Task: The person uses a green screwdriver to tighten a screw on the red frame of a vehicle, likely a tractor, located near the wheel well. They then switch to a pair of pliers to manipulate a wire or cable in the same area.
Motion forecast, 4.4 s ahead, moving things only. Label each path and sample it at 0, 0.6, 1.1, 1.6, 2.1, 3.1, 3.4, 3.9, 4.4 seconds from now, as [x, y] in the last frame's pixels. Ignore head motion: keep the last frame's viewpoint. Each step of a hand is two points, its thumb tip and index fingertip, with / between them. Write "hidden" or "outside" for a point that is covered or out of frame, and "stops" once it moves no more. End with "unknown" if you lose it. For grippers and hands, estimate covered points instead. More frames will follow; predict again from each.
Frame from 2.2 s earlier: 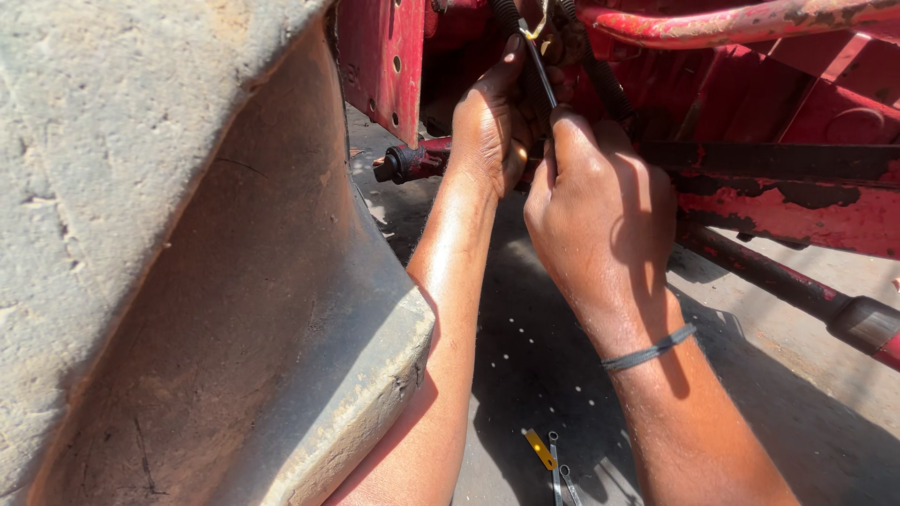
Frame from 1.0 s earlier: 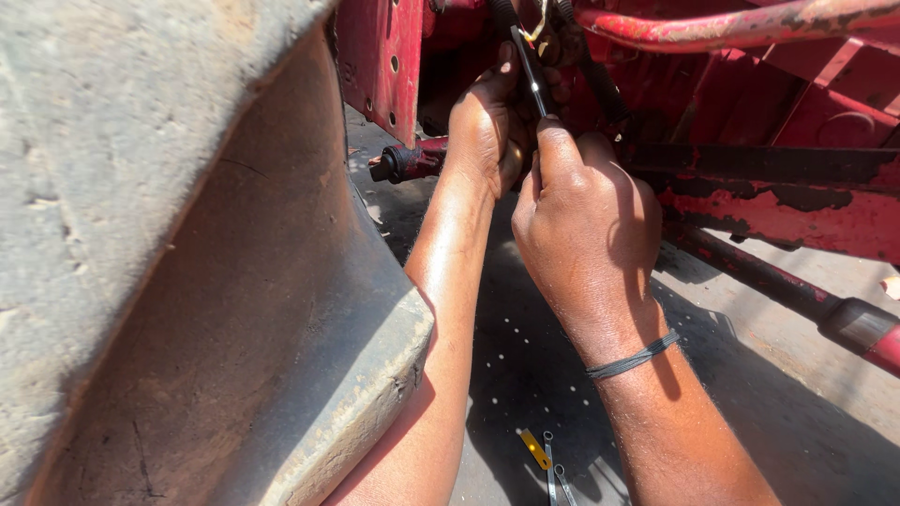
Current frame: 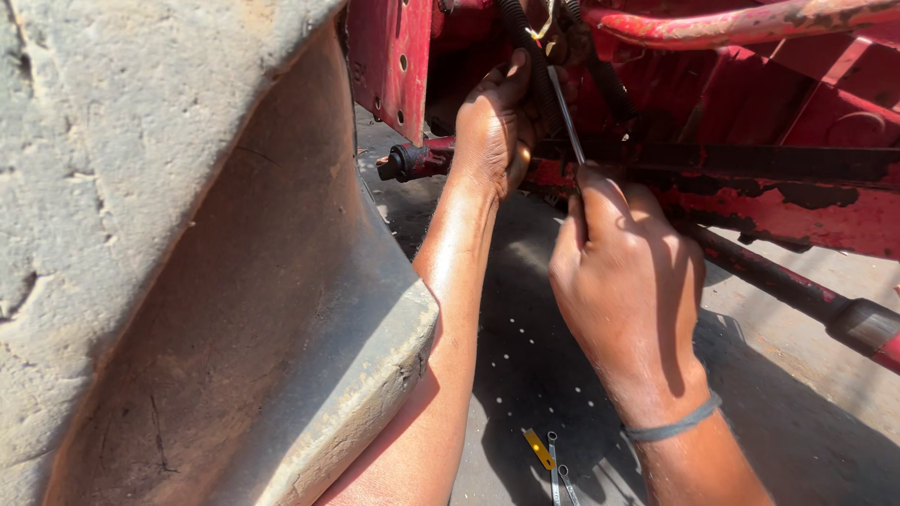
green-handled screwdriver: [578, 152] [566, 136] [565, 139] [575, 184] [584, 170] [594, 182] [583, 157] [584, 174] [581, 151]
left hand: [516, 55]/[538, 55] [527, 66]/[544, 54] [527, 65]/[545, 58] [518, 60]/[542, 55] [525, 57]/[547, 60] [537, 63]/[545, 59] [535, 62]/[546, 65] [545, 79]/[548, 60] [525, 61]/[550, 65]
right hand: [577, 199]/[579, 164] [568, 186]/[571, 157] [562, 178]/[565, 146] [578, 224]/[578, 197] [585, 208]/[591, 181] [593, 211]/[601, 186] [586, 210]/[590, 186] [584, 216]/[588, 193] [582, 206]/[583, 175]

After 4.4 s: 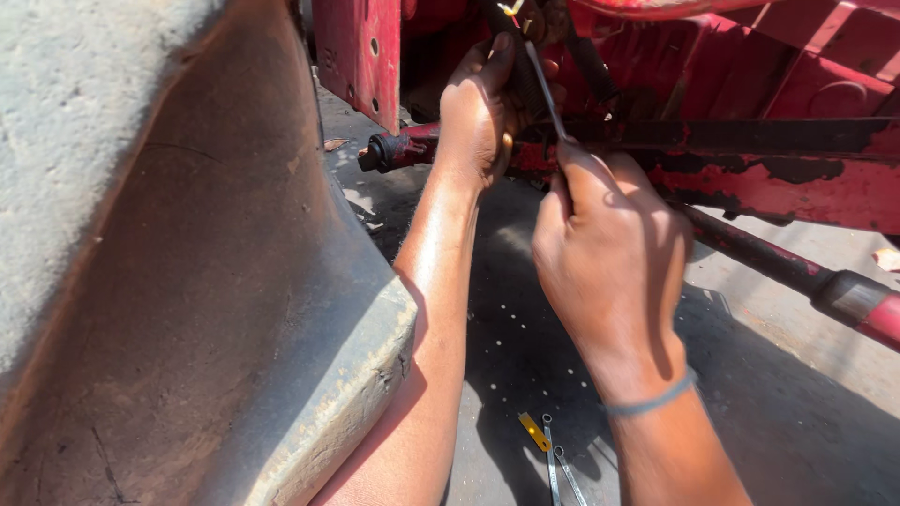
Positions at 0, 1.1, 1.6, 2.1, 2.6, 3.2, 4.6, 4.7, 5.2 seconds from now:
green-handled screwdriver: [560, 131] [533, 82] [524, 73] [534, 113] [538, 120] [531, 98] [533, 112] [532, 108] [533, 120]
right hand: [563, 187]/[563, 155] [528, 128]/[537, 123] [524, 131]/[530, 116] [535, 162]/[538, 133] [532, 155]/[536, 127] [529, 154]/[533, 126] [536, 174]/[537, 147] [534, 173]/[537, 150] [531, 170]/[532, 142]

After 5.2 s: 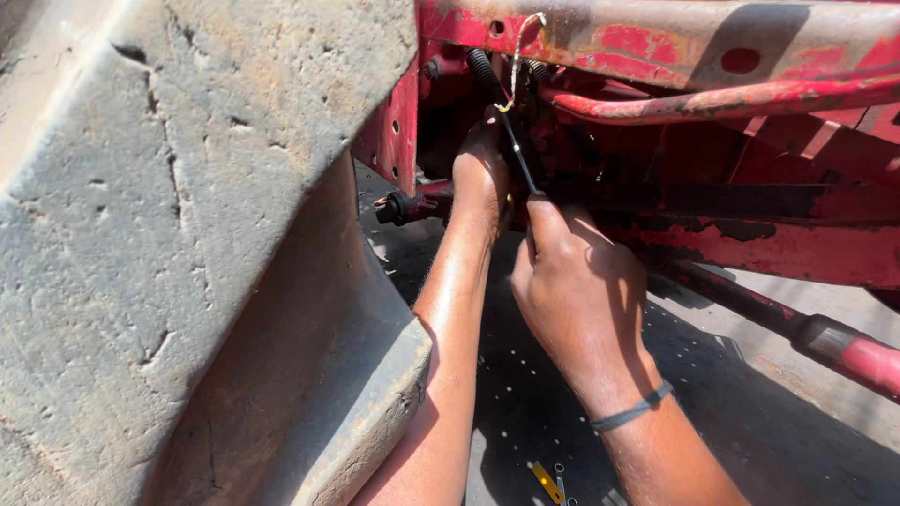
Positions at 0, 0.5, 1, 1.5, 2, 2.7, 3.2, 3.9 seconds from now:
green-handled screwdriver: [532, 186] [535, 190] [539, 174] [546, 199] [564, 225] [559, 205] [555, 197] [557, 195]
left hand: [488, 113]/[516, 116] [491, 110]/[520, 116] [494, 114]/[517, 115] [512, 110]/[522, 117] [514, 111]/[519, 125] [525, 114]/[521, 113] [525, 95]/[512, 104] [533, 109]/[523, 101]
right hand: [531, 228]/[531, 204] [536, 232]/[538, 209] [540, 214]/[545, 206] [551, 238]/[549, 214] [568, 259]/[569, 240] [566, 259]/[572, 221] [556, 229]/[567, 208] [559, 226]/[568, 220]

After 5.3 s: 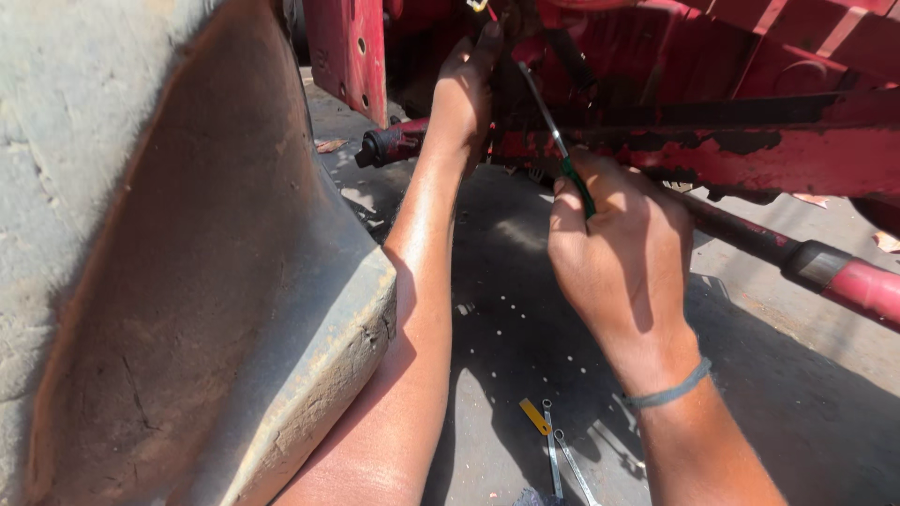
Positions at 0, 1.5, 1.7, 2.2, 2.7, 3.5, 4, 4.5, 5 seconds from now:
green-handled screwdriver: [562, 150] [536, 121] [539, 109] [546, 89] [542, 82] [598, 152] [601, 137] [608, 160] [557, 179]
left hand: [489, 25]/[507, 41] [524, 36]/[531, 55] [529, 37]/[541, 41] [539, 39]/[543, 39] [540, 37]/[547, 41] [534, 29]/[540, 44] [540, 26]/[541, 36] [509, 42]/[527, 45] [501, 37]/[525, 48]
right hand: [574, 191]/[569, 163] [536, 162]/[547, 135] [540, 143]/[542, 117] [547, 113]/[544, 106] [546, 124]/[547, 116] [604, 171]/[625, 136] [597, 167]/[613, 135] [617, 221]/[630, 196] [563, 212]/[571, 179]

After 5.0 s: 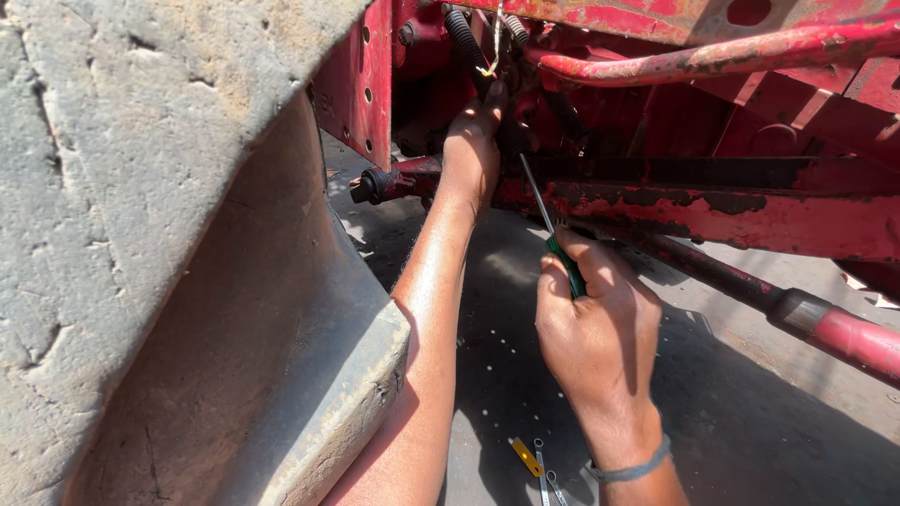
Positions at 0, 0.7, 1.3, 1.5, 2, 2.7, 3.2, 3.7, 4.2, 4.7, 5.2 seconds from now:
green-handled screwdriver: [548, 226] [549, 221] [581, 226] [569, 221] [572, 224] [559, 218] [551, 221] [549, 225] [546, 222] [549, 222] [540, 207]
right hand: [554, 258]/[561, 227] [560, 262]/[562, 230] [594, 250]/[597, 207] [583, 259]/[582, 231] [593, 257]/[598, 226] [575, 269]/[580, 247] [556, 245]/[556, 223] [552, 264]/[577, 243] [552, 248]/[567, 229] [554, 251]/[569, 233] [542, 259]/[560, 233]

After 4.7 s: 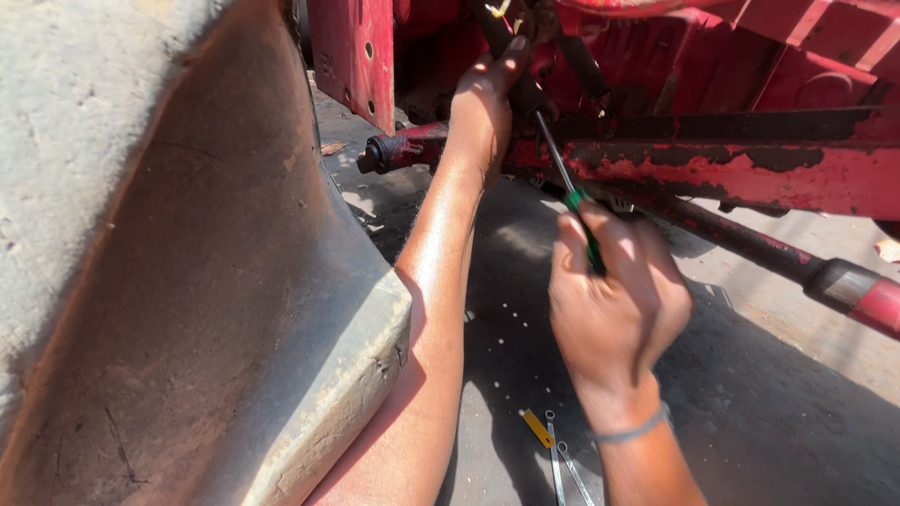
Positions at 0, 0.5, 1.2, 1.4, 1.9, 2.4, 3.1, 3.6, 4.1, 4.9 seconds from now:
green-handled screwdriver: [568, 186] [558, 171] [558, 173] [567, 200] [554, 166] [563, 186] [562, 190] [572, 188] [559, 181] [561, 181]
left hand: [512, 43]/[532, 51] [511, 41]/[532, 54] [536, 48]/[539, 66] [540, 46]/[541, 62] [533, 49]/[540, 66] [515, 46]/[534, 51] [514, 47]/[538, 76] [517, 40]/[523, 50] [515, 33]/[523, 56] [514, 34]/[532, 59]
right hand: [572, 217]/[590, 198] [558, 227]/[578, 199] [558, 220]/[579, 189] [569, 217]/[589, 185] [552, 208]/[570, 173] [563, 216]/[581, 179] [562, 226]/[580, 192] [570, 224]/[581, 188] [560, 217]/[574, 176] [564, 218]/[575, 194]

